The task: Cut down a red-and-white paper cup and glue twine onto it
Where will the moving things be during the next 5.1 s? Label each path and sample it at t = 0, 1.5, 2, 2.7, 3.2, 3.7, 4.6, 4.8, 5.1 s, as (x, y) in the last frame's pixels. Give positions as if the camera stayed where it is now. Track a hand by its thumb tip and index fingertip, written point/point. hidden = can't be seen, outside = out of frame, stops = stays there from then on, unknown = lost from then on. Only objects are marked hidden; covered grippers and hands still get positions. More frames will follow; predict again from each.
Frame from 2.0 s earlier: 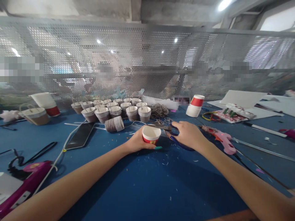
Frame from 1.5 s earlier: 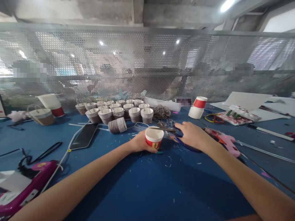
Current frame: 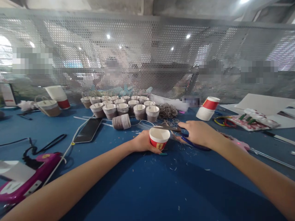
left hand: (161, 155)/(163, 136) (158, 158)/(167, 142) unknown

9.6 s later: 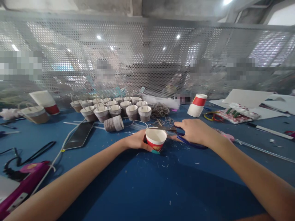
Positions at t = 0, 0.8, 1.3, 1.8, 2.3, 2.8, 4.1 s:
left hand: (156, 153)/(162, 135) (156, 153)/(162, 136) (156, 155)/(163, 134) (157, 154)/(163, 136) (156, 154)/(165, 136) (155, 154)/(163, 139) (157, 160)/(164, 139)

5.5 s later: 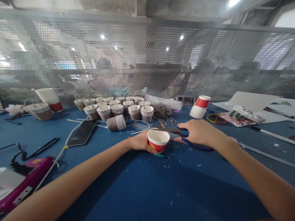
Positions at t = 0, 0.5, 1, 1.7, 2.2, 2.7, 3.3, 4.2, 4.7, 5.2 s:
cut-down red-and-white paper cup: (158, 140) (155, 135) (149, 128) (145, 127) (139, 122) (142, 124) (138, 123) (134, 127) stops
blue-handled scissors: (181, 134) (181, 128) (186, 124) (181, 131) (183, 135) stops
tangled bundle of gray twine: (162, 111) (162, 111) (162, 111) (162, 111) (162, 111) (160, 109) (168, 83) (176, 74) (172, 99) (170, 110)
left hand: (159, 157)/(168, 140) (157, 148)/(162, 134) (151, 132)/(155, 126) (151, 129)/(147, 121) (146, 127)/(131, 111) (149, 129)/(141, 117) (145, 127)/(135, 114) (159, 100)/(160, 102) (116, 54)/(122, 51) (132, 59)/(135, 58)
right hand: (176, 137)/(183, 134) (177, 128)/(184, 129) (181, 122)/(188, 131) (182, 122)/(184, 123) (170, 116)/(172, 110) (160, 110)/(163, 103) (170, 79)/(179, 75) (186, 65)/(184, 66) (171, 104)/(173, 93) (165, 97)/(167, 95)

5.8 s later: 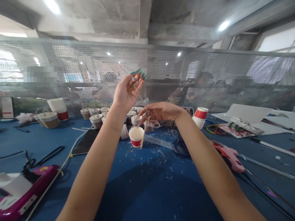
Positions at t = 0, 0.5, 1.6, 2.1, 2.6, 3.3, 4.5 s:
tangled bundle of gray twine: (167, 123) (169, 122) (170, 122) (167, 120) (169, 115) (173, 120) (171, 121)
left hand: (131, 72)/(137, 70) (120, 72)/(127, 70) (132, 81)/(136, 85) (131, 78)/(136, 83) (136, 74)/(143, 81) (135, 85)/(135, 83) unknown
right hand: (146, 108)/(140, 117) (167, 123)/(167, 124) unknown

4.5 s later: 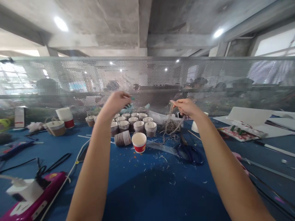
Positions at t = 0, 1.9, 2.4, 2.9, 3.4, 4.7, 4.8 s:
tangled bundle of gray twine: (172, 126) (166, 128) (166, 130) (166, 131) (166, 131) (164, 123) (163, 123)
right hand: (171, 101)/(174, 108) (163, 118)/(164, 122) (163, 118)/(163, 120) (163, 124)/(163, 124) (162, 124)/(162, 124) (159, 117)/(158, 114) (159, 117)/(157, 114)

